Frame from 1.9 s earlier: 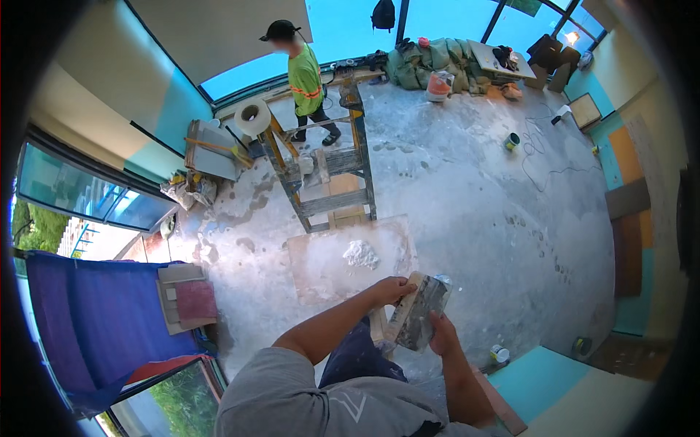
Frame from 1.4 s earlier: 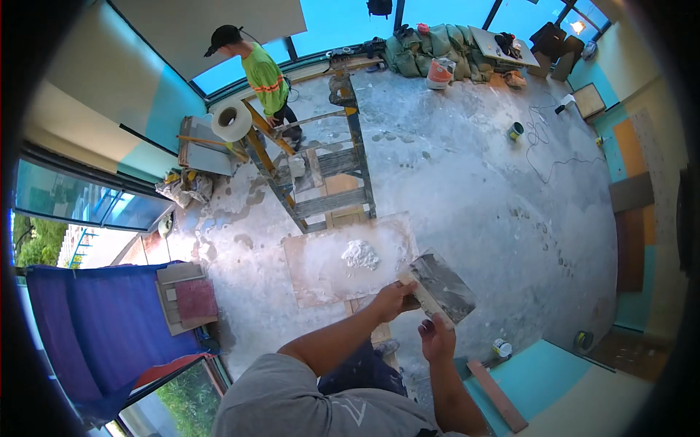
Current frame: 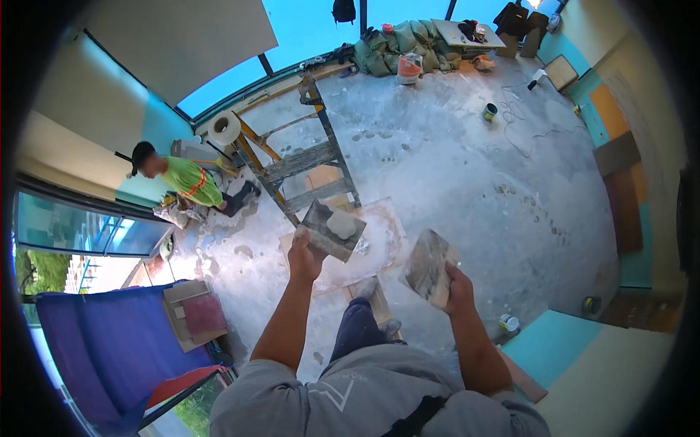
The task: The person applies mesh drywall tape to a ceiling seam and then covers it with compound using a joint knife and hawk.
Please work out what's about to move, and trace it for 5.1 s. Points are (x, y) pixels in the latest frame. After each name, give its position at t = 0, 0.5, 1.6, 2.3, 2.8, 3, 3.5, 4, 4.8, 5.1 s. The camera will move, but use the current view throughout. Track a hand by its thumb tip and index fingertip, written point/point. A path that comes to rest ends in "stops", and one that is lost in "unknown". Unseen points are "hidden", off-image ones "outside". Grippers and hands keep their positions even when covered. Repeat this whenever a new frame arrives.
wide joint knife with wooden grip: (430, 268) (447, 287) (473, 348) (437, 361) (444, 342) (430, 342) (508, 326) (531, 344) (521, 343) (496, 402)
smaller joint knife with wooden grip: (331, 229) (401, 325) (406, 338) (391, 330) (350, 283) (387, 279) (494, 274) (463, 363) (423, 433) outside
left hand: (307, 232)/(310, 224) (392, 331)/(394, 325) (382, 361)/(408, 356) (389, 311)/(401, 298) (322, 294)/(330, 284) (377, 309)/(385, 292) (447, 363)/(450, 345) (498, 367)/(503, 364) (518, 340)/(528, 331) (482, 397)/(497, 398)
right hand: (450, 263)/(437, 256) (481, 285)/(461, 268) (510, 352)/(500, 327) (472, 355)/(453, 337) (485, 338)/(455, 326) (473, 338)/(441, 324) (525, 341)/(514, 319) (521, 364)/(519, 344) outside outside

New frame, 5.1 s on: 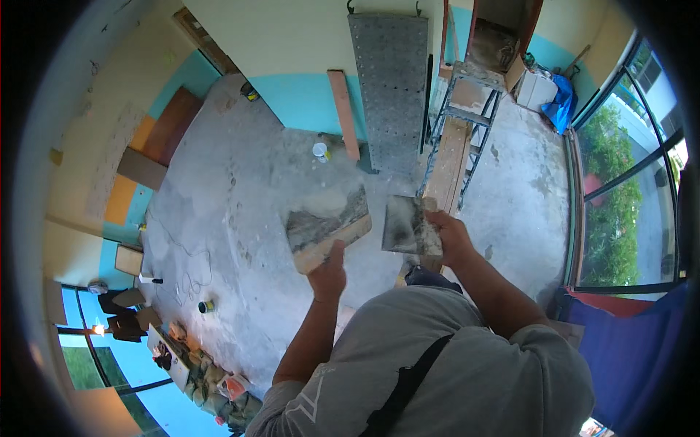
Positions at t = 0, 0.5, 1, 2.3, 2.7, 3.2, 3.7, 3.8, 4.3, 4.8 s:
wide joint knife with wooden grip: (328, 226) (392, 214) (384, 215) (415, 157) (439, 131) (507, 75) (540, 62) (539, 63) outside hidden
smaller joint knife with wooden grip: (411, 225) (434, 207) (481, 188) (527, 182) (550, 168) (573, 110) (566, 101) (562, 101) (547, 110) (550, 120)
left hand: (337, 248)/(324, 232) (378, 231)/(384, 222) (372, 235)/(376, 222) (424, 144)/(407, 139) (443, 128)/(434, 124) (505, 69)/(502, 66) (536, 58)/(536, 55) (533, 57)/(533, 54) outside unknown
right hand: (429, 210)/(423, 212) (453, 195)/(443, 186) (509, 185)/(496, 173) (543, 185)/(533, 181) (560, 177)/(555, 171) (584, 117)/(581, 115) (573, 105)/(574, 106) (568, 105)/(569, 106) (560, 114)/(550, 107) (560, 127)/(555, 123)

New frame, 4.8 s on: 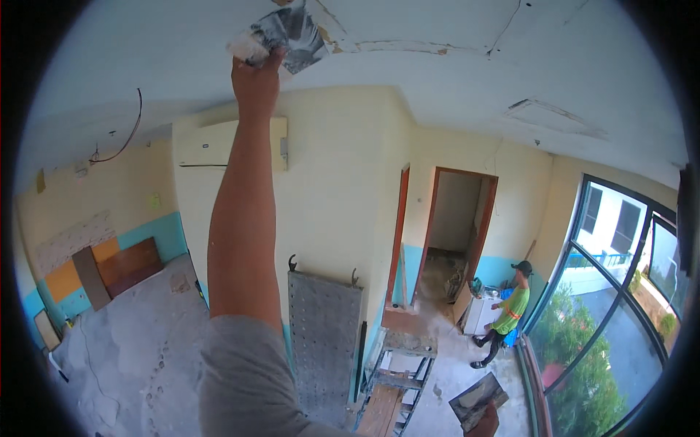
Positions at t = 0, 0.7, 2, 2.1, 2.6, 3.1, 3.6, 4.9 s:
wide joint knife with wooden grip: (282, 39) (254, 27) (270, 60) (287, 73) (431, 365) (414, 380) (423, 370) (381, 221)
smaller joint knife with wooden grip: (478, 402) (483, 396) (498, 414) (494, 413) (454, 385) (448, 397) (482, 397) (459, 372)
left hand: (282, 48)/(262, 39) (257, 30)/(230, 32) (265, 73)/(253, 81) (274, 90)/(269, 89) (434, 345)/(438, 353) (428, 368)/(418, 369) (421, 368)/(420, 357) (378, 230)/(370, 226)
right hand: (489, 407)/(484, 402) (492, 400)/(484, 397) (513, 417)/(507, 407) (507, 414)/(501, 405) (471, 382)/(457, 378) (467, 395)/(457, 391) (496, 397)/(494, 393) (471, 374)/(473, 366)

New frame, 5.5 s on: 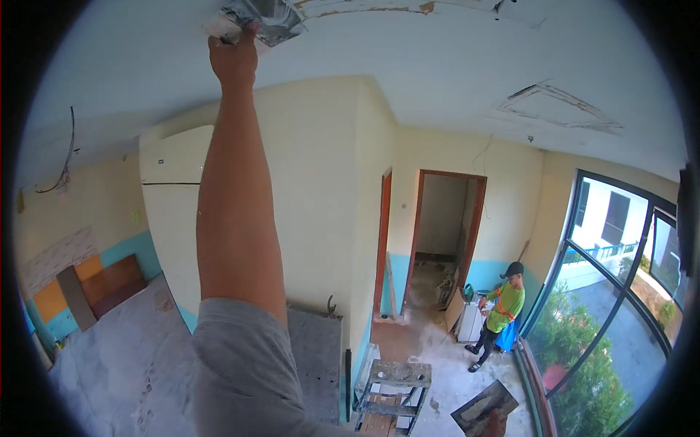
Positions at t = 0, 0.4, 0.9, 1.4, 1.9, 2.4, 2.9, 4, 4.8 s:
wide joint knife with wooden grip: (260, 21) (243, 38) (208, 62) (407, 411) (412, 417) (336, 306) hidden hidden hidden
smaller joint knife with wooden grip: (485, 409) (481, 413) (469, 424) (436, 429) (476, 428) outside outside outside outside
left hand: (254, 25)/(233, 26) (241, 38)/(214, 46) (200, 68)/(182, 77) (415, 393)/(415, 391) (406, 418)/(397, 390) (330, 327)/(290, 299) unknown
right hand: (494, 417)/(493, 410) (493, 423)/(489, 416) (485, 423)/(478, 417) (456, 423)/(443, 418) (483, 432)/(485, 422) outside/(485, 428) outside/(468, 428) outside outside

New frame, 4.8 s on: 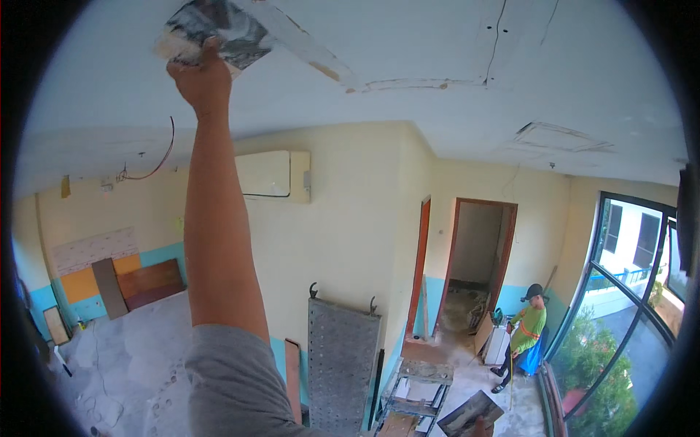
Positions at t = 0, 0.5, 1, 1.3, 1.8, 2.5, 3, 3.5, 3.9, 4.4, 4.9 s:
wide joint knife with wooden grip: (215, 33) (294, 57) (310, 78) (278, 82) (310, 75) (376, 93) (479, 369) (493, 374) (491, 290) (468, 123) (475, 94)
smaller joint knife with wooden grip: (470, 415) (477, 418) (487, 410) (491, 404) (489, 396) (495, 410) (498, 403) (539, 394) (522, 389) (515, 409) (519, 429)
left hand: (220, 41)/(187, 53) (290, 65)/(266, 69) (304, 88)/(281, 92) (286, 89)/(262, 97) (309, 81)/(285, 91) (372, 101)/(380, 96) (482, 353)/(481, 358) (485, 375)/(486, 356) (486, 297)/(476, 282) (467, 126)/(458, 121) (471, 94)/(465, 92)
right hand: (479, 419)/(475, 419) (479, 427)/(483, 424) (494, 415)/(490, 418) (500, 409)/(496, 411) (499, 401)/(494, 402) (506, 413)/(502, 412) (514, 404)/(509, 397) (542, 396)/(551, 389) (528, 392)/(541, 383) (523, 411)/(533, 407) (523, 434)/(533, 433)

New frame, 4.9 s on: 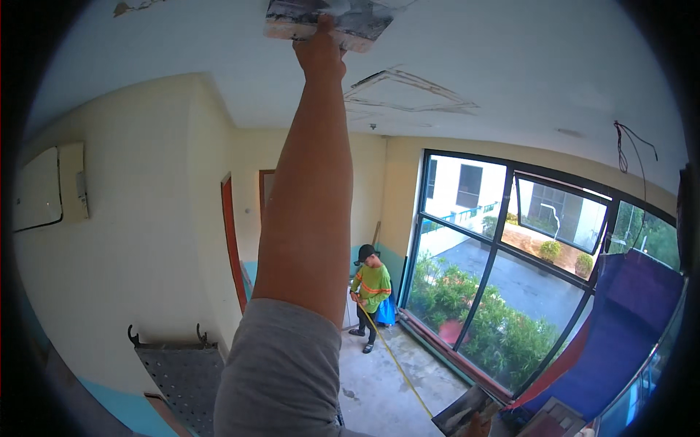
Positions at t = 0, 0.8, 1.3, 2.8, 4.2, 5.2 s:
wide joint knife with wooden grip: (330, 21) (256, 18) (284, 73) (365, 403) (234, 32) (201, 23)
smaller joint knife with wooden grip: (465, 413) (443, 400) (443, 404) (438, 378) (430, 399) (429, 388)
left hand: (327, 16)/(312, 18) (257, 23)/(252, 24) (277, 81)/(274, 80) (351, 418)/(355, 407) (219, 35)/(208, 40) (186, 26)/(188, 24)
right hand: (475, 416)/(481, 408) (460, 401)/(455, 403) (458, 404)/(455, 395) (455, 375)/(446, 368) (428, 415)/(430, 409) (432, 412)/(435, 404)

